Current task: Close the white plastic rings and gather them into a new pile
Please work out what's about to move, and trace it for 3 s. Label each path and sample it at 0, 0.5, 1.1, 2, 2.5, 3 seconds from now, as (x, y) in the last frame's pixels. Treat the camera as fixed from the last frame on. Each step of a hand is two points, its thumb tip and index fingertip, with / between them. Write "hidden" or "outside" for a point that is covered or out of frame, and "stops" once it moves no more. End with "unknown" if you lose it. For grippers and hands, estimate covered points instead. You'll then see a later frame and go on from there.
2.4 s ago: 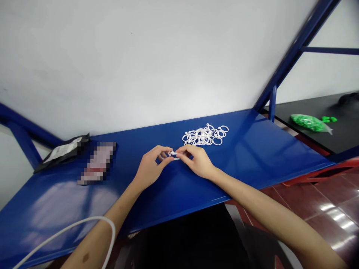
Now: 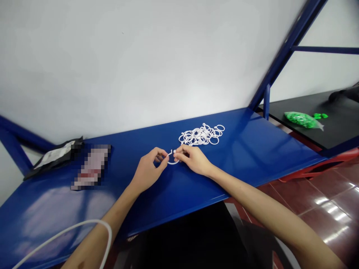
right hand: (173, 155)/(175, 157) (174, 158)/(172, 161) (174, 156)/(174, 156) (176, 162)/(178, 163) stops

